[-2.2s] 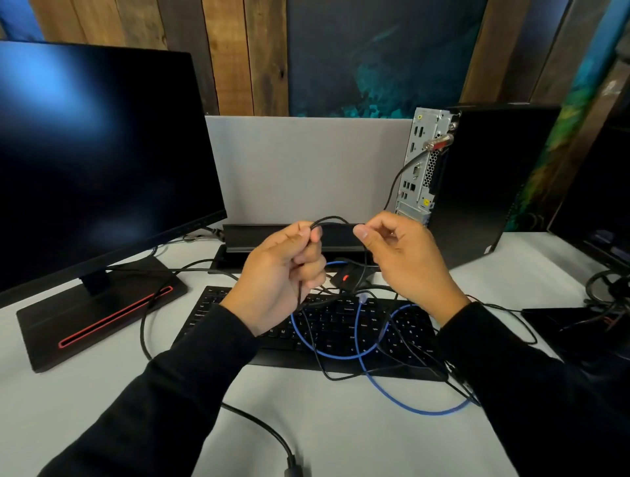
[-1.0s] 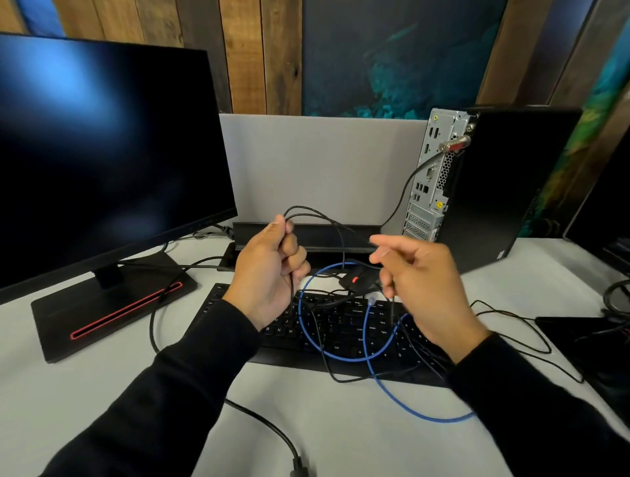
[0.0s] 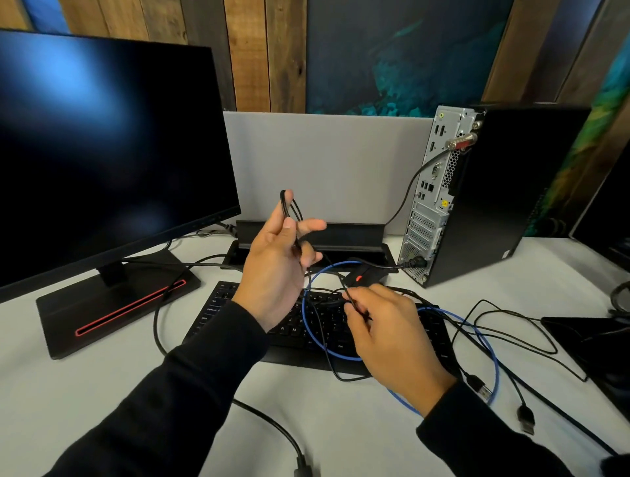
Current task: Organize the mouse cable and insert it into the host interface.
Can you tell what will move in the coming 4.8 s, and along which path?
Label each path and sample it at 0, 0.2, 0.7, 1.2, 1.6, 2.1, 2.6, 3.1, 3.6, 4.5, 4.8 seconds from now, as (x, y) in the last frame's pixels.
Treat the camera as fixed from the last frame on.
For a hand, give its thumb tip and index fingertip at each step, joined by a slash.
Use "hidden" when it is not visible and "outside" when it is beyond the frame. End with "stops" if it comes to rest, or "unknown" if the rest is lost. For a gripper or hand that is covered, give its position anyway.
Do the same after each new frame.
thin black USB mouse cable: (299, 221) (334, 237) (355, 257) (349, 248) (360, 256) (359, 253) (362, 243) (361, 239) (355, 240) (360, 246) (359, 251)
left hand: (292, 220)/(297, 192) (332, 246)/(342, 217) (342, 254)/(357, 271) (335, 247)/(335, 271) (344, 254)/(346, 278) (342, 242)/(337, 272) (347, 252)/(358, 266) (343, 251)/(363, 262) (333, 250)/(348, 256) (327, 236)/(338, 258) (327, 238)/(324, 268)
right hand: (348, 302)/(343, 305) (335, 308)/(333, 310) (343, 278)/(349, 263) (362, 252)/(358, 249) (365, 266)/(356, 242) (377, 252)/(371, 259) (380, 238)/(374, 244) (386, 234)/(378, 240) (382, 238)/(366, 231) (392, 241)/(383, 237) (398, 238)/(389, 247)

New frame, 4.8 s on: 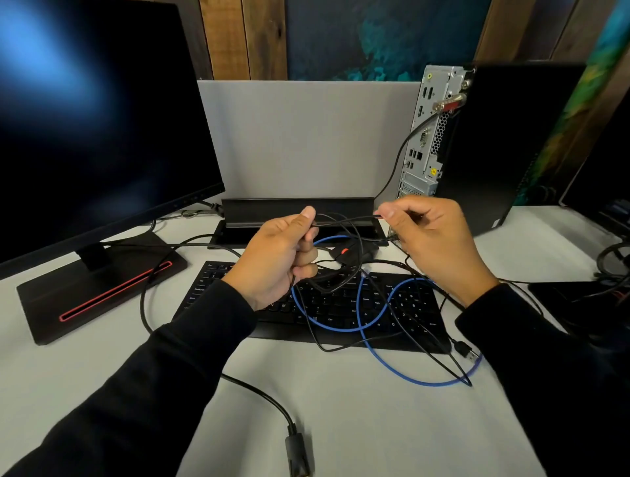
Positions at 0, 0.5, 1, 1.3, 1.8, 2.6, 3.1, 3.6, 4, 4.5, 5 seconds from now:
thin black USB mouse cable: (345, 222) (350, 230) (308, 221) (313, 218) (350, 234) (328, 237) (343, 213) (342, 214) (347, 212) (321, 214) (349, 217)
left hand: (311, 211)/(308, 241) (330, 219)/(305, 247) (267, 195)/(292, 199) (309, 204)/(330, 191) (328, 222)/(343, 247) (322, 221)/(346, 261) (320, 202)/(311, 226) (312, 210)/(321, 223) (312, 197)/(317, 224) (272, 193)/(280, 214) (323, 199)/(337, 224)
right hand: (384, 207)/(375, 217) (390, 193)/(393, 196) (352, 278)/(331, 245) (342, 274)/(334, 273) (332, 252)/(341, 217) (341, 215)/(359, 246) (358, 225)/(362, 246) (377, 214)/(358, 216) (378, 222)/(362, 233) (388, 255)/(368, 227) (354, 267)/(342, 254)

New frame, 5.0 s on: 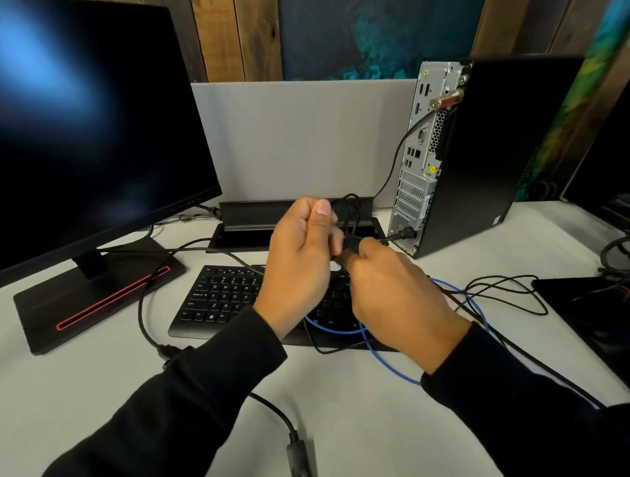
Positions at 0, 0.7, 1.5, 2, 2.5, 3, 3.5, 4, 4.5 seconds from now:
thin black USB mouse cable: (346, 218) (297, 208) (301, 223) (321, 222) (311, 212) (327, 223) (274, 198) (252, 188) (291, 207)
left hand: (319, 200)/(334, 225) (245, 190)/(258, 209) (251, 211)/(264, 226) (274, 208)/(285, 228) (294, 216)/(305, 231) (296, 215)/(303, 230) (216, 184)/(227, 195) (193, 179)/(204, 189) (249, 189)/(260, 204)
right hand: (353, 269)/(340, 255) (438, 239)/(428, 236) (457, 344)/(470, 343) (430, 168)/(449, 153) (313, 242)/(312, 239) (346, 240)/(353, 228) (453, 261)/(481, 283) (467, 269)/(480, 272) (314, 234)/(297, 210)

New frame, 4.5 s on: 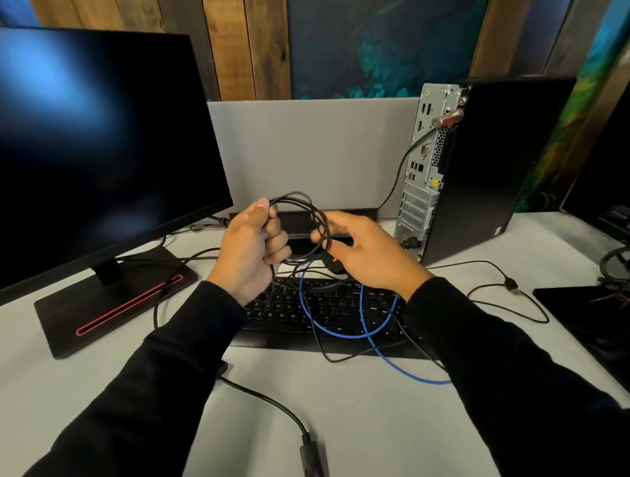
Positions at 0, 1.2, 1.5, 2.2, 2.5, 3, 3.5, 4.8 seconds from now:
thin black USB mouse cable: (303, 218) (318, 230) (329, 240) (334, 248) (333, 248) (305, 230) (287, 224) (316, 231)
left hand: (264, 202)/(274, 216) (291, 216)/(297, 225) (302, 226)/(309, 233) (306, 229)/(311, 238) (338, 257)/(334, 250) (283, 213)/(275, 226) (261, 209)/(257, 227) (291, 227)/(291, 242)
right hand: (325, 244)/(308, 221) (326, 242)/(350, 256) (335, 247)/(328, 250) (338, 266)/(336, 252) (339, 250)/(335, 256) (384, 216)/(389, 230) (409, 303)/(416, 307) (413, 129)/(396, 151)

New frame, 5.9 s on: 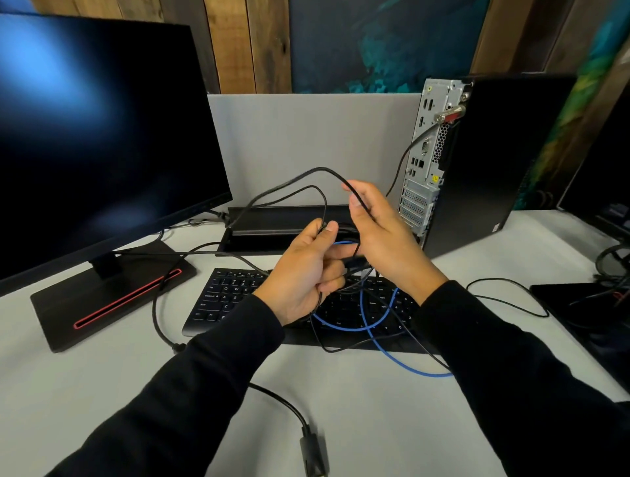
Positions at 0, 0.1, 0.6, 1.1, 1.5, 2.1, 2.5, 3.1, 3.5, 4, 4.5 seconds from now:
thin black USB mouse cable: (335, 224) (339, 227) (307, 214) (264, 213) (230, 212) (318, 199) (315, 199) (315, 211) (305, 203) (238, 194) (199, 210)
left hand: (333, 227)/(342, 234) (338, 228)/(335, 238) (275, 201)/(276, 210) (232, 202)/(230, 211) (192, 198)/(193, 211) (289, 196)/(313, 200) (278, 194)/(305, 193) (280, 206)/(304, 199) (268, 203)/(289, 194) (195, 186)/(214, 173) (163, 204)/(173, 193)
right hand: (351, 198)/(338, 184) (348, 195)/(342, 185) (357, 230)/(344, 240) (488, 240)/(489, 238) (519, 252)/(527, 233) (338, 185)/(347, 170) (332, 224)/(324, 219) (321, 260)/(323, 214) (349, 260)/(338, 251) (337, 343)/(356, 359) (433, 306)/(449, 339)

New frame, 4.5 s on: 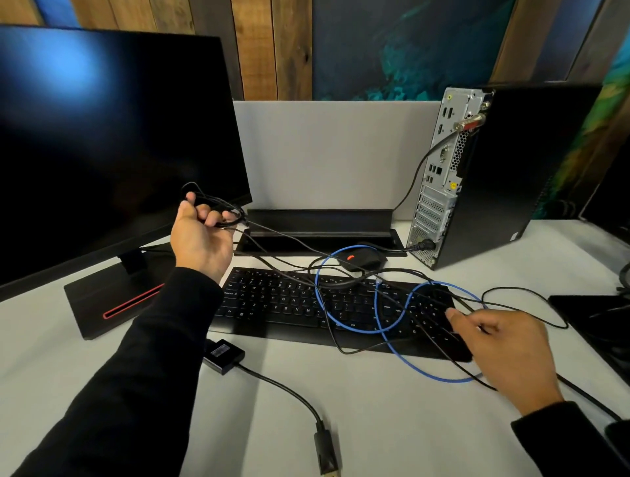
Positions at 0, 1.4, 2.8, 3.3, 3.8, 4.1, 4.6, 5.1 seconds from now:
thin black USB mouse cable: (224, 210) (327, 216) (335, 211) (338, 220) (330, 205) (340, 199) (352, 197) (338, 197)
left hand: (190, 204)/(199, 194) (287, 197)/(306, 218) (299, 191)/(309, 207) (311, 196)/(304, 221) (288, 186)/(312, 184) (322, 202)/(340, 182) (317, 195)/(345, 189) (305, 186)/(329, 167)
right hand: (449, 311)/(465, 345) (414, 249)/(430, 239) (384, 223)/(389, 250) (405, 217)/(401, 234) (396, 231)/(399, 255) (347, 215)/(341, 202) (369, 207)/(366, 219) (380, 230)/(369, 232)

